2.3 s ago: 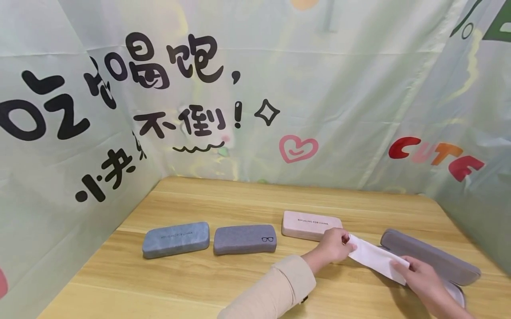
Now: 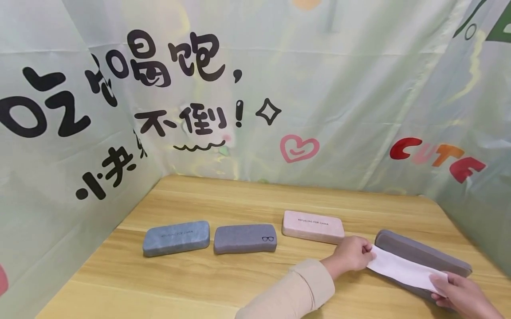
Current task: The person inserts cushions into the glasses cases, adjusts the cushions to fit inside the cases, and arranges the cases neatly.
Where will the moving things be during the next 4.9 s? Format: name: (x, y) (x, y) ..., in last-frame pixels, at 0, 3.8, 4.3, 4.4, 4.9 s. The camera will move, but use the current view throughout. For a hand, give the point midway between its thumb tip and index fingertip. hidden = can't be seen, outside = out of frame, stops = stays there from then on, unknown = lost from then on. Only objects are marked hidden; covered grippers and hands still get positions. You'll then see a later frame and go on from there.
white cushion cloth: (406, 270) (383, 270) stops
plain grey glasses case: (420, 262) (420, 262) (420, 262) (420, 262) (384, 262)
left hand: (379, 258) (352, 261) (349, 259) (348, 256) (354, 264)

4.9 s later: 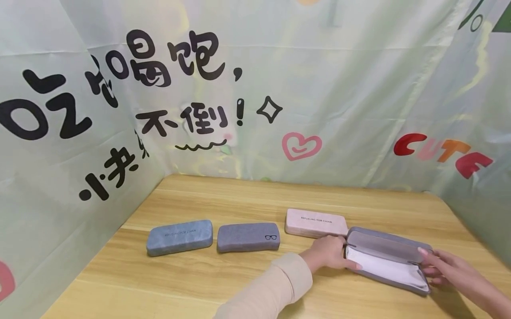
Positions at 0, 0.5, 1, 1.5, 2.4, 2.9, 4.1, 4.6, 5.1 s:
white cushion cloth: (386, 269) (386, 270) (380, 271) (374, 271) (363, 268) stops
plain grey glasses case: (388, 261) (386, 261) (382, 262) (375, 261) (365, 259) (364, 259) (363, 260) stops
left hand: (358, 262) (360, 266) (353, 268) (346, 266) (335, 263) stops
right hand: (431, 256) (432, 252) (422, 255) (416, 252) (402, 250) (399, 247) unknown

